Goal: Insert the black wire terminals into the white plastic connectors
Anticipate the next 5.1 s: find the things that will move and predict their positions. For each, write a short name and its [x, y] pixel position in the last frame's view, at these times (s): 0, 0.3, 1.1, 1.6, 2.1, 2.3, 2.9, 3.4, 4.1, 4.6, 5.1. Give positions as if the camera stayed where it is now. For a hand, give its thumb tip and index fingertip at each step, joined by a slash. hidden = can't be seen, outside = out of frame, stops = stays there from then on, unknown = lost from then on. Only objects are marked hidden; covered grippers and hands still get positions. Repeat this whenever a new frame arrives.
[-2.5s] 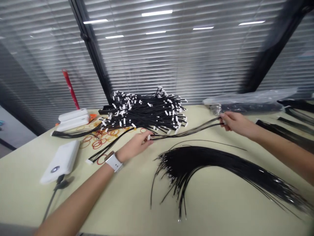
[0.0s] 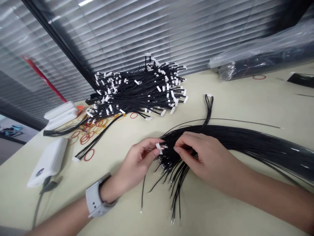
black wire harness with white connectors: [204, 127] [203, 128] [201, 130] [200, 131] [200, 131] [200, 131] [201, 131] [203, 131] [203, 133] [202, 134] [200, 134]
left hand: [161, 149]/[165, 142] [163, 151]/[166, 145] [164, 152]/[167, 146] [165, 155]/[169, 148] [165, 155]/[170, 148] [165, 156]/[170, 148] [167, 157]/[171, 149] [166, 159]/[173, 152] [168, 159]/[173, 153] [169, 162]/[174, 156] [167, 160]/[172, 153]
right hand: [180, 147]/[179, 154] [181, 150]/[179, 157] [179, 151]/[180, 158] [180, 153]/[180, 159] [180, 154]/[182, 161] [182, 155]/[181, 161] [182, 155]/[181, 162] [180, 155]/[178, 162] [174, 154]/[177, 161] [174, 155]/[176, 163] [176, 156]/[174, 162]

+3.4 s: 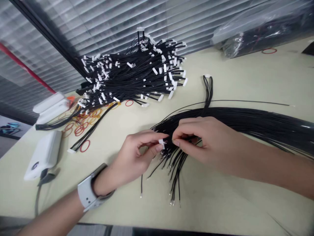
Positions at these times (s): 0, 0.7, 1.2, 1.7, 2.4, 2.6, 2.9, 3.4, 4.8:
right hand: [178, 140]/[176, 148] [172, 139]/[175, 146] [172, 141]/[174, 149] [174, 142]/[172, 148] [178, 140]/[176, 148] [176, 139]/[176, 147] [177, 140]/[177, 147] [176, 141]/[176, 147] [172, 140]/[172, 146]

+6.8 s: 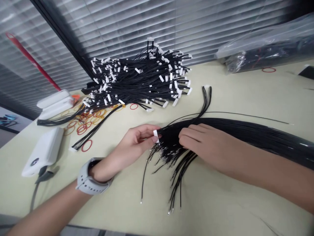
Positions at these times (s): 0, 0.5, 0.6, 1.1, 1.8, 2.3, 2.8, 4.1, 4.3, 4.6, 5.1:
black wire harness with white connectors: [197, 119] [201, 121] [202, 121] [202, 122] [202, 123] [203, 123] [202, 123] [202, 124] [204, 119] [201, 122] [199, 124]
left hand: [161, 138]/[163, 130] [164, 143]/[168, 135] [165, 144]/[169, 136] [165, 145]/[170, 137] [165, 148]/[171, 141] [164, 148]/[170, 142] [166, 148]/[170, 142] [171, 152]/[173, 144] [167, 145]/[170, 136] [166, 143]/[168, 134] [167, 146]/[171, 136]
right hand: [194, 144]/[182, 149] [182, 142]/[182, 148] [182, 142]/[183, 147] [181, 143]/[183, 149] [179, 144]/[183, 154] [179, 144]/[184, 155] [178, 144]/[181, 153] [178, 146]/[177, 151] [185, 138]/[178, 140] [183, 140]/[175, 139] [178, 146]/[178, 153]

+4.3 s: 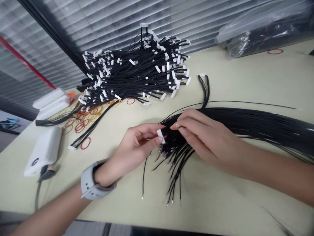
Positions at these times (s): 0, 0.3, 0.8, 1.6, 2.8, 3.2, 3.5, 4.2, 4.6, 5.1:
black wire harness with white connectors: [202, 109] [199, 112] [198, 114] [201, 116] [200, 117] [198, 115] [195, 107] [195, 111] stops
left hand: [165, 138]/[167, 129] [163, 136]/[166, 127] [164, 139]/[168, 129] [166, 143]/[170, 133] [168, 145]/[172, 136] [167, 143]/[171, 133] [159, 132]/[160, 124] [157, 133]/[160, 127] [159, 135]/[162, 128] [162, 137]/[164, 129]
right hand: [182, 130]/[176, 133] [180, 132]/[172, 131] [176, 139]/[177, 146] [179, 143]/[183, 152] [175, 141]/[179, 150] [174, 140]/[176, 146] [190, 138]/[178, 139] [188, 136]/[183, 141] [177, 140]/[178, 146] [177, 138]/[178, 144]

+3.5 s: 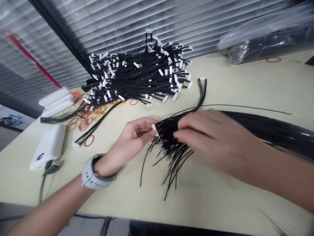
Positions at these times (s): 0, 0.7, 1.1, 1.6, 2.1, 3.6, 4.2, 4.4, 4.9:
black wire harness with white connectors: [196, 109] [195, 113] [196, 114] [198, 113] [198, 115] [198, 117] [197, 113] [198, 112] [201, 105]
left hand: [161, 132]/[162, 124] [160, 133]/[163, 126] [161, 134]/[164, 127] [163, 136]/[166, 129] [166, 139]/[169, 131] [168, 142]/[172, 135] [165, 136]/[170, 128] [165, 137]/[169, 129] [161, 142]/[171, 131]
right hand: [191, 138]/[179, 139] [189, 137]/[184, 141] [178, 139]/[179, 145] [178, 137]/[179, 144] [180, 138]/[179, 146] [171, 140]/[174, 147] [177, 135]/[171, 136] [179, 136]/[172, 136] [185, 129]/[178, 129]

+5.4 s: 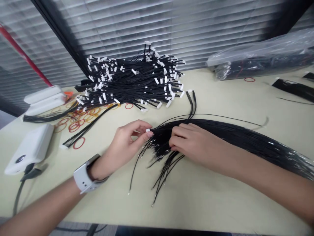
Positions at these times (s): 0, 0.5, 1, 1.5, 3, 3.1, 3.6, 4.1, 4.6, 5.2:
black wire harness with white connectors: [188, 120] [189, 119] [191, 119] [194, 122] [194, 120] [195, 120] [197, 120] [197, 121] stops
left hand: [152, 132]/[152, 130] [153, 132]/[151, 132] [157, 133]/[156, 134] [153, 130]/[155, 133] [153, 132]/[157, 133] [153, 132]/[157, 133] [154, 135]/[158, 134] [156, 137]/[160, 136] stops
right hand: [175, 143]/[175, 147] [177, 136]/[169, 136] [172, 131]/[177, 136] [175, 134]/[170, 138] [177, 134]/[176, 138] [177, 134]/[175, 138] [177, 134]/[176, 139] [173, 136]/[173, 142] [174, 136]/[173, 139] [173, 140]/[172, 145]

